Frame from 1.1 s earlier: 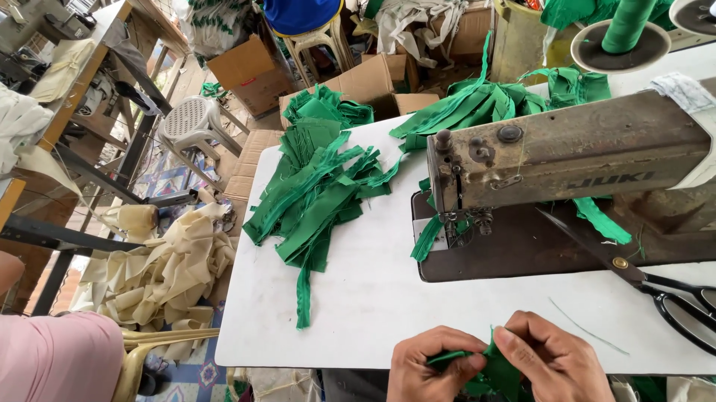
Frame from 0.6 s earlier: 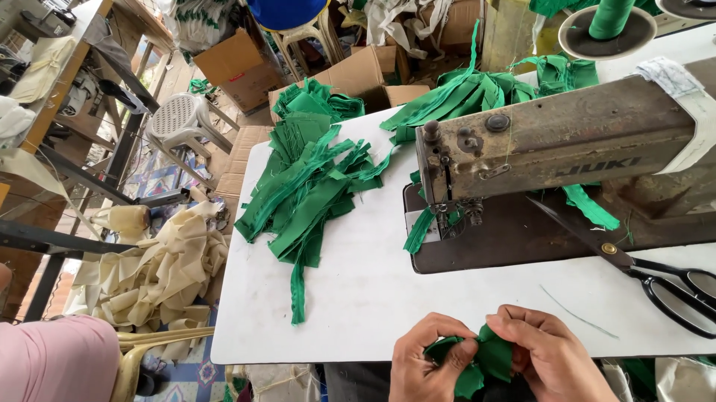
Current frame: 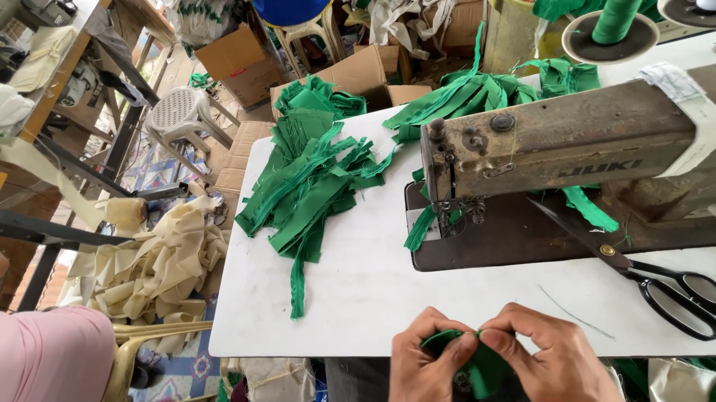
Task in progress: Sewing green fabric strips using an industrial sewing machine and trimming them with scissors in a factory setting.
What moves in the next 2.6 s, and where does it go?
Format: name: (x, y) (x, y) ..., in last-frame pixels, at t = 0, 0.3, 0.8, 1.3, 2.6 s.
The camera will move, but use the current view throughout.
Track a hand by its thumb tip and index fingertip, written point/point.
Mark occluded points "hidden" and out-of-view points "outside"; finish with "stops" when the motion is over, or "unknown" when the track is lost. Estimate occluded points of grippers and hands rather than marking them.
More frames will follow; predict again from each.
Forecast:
green fabric strip with zipper: (472, 362) (481, 358) (465, 328) (449, 333) (444, 344)
left hand: (474, 331)/(473, 335) (482, 327)/(480, 328) (452, 289)/(450, 280) (412, 281)/(394, 260) (412, 275)/(415, 276)
right hand: (484, 329)/(485, 345) (494, 325)/(500, 342) (469, 357)/(457, 311) (450, 344)/(459, 333) (445, 376)/(472, 343)

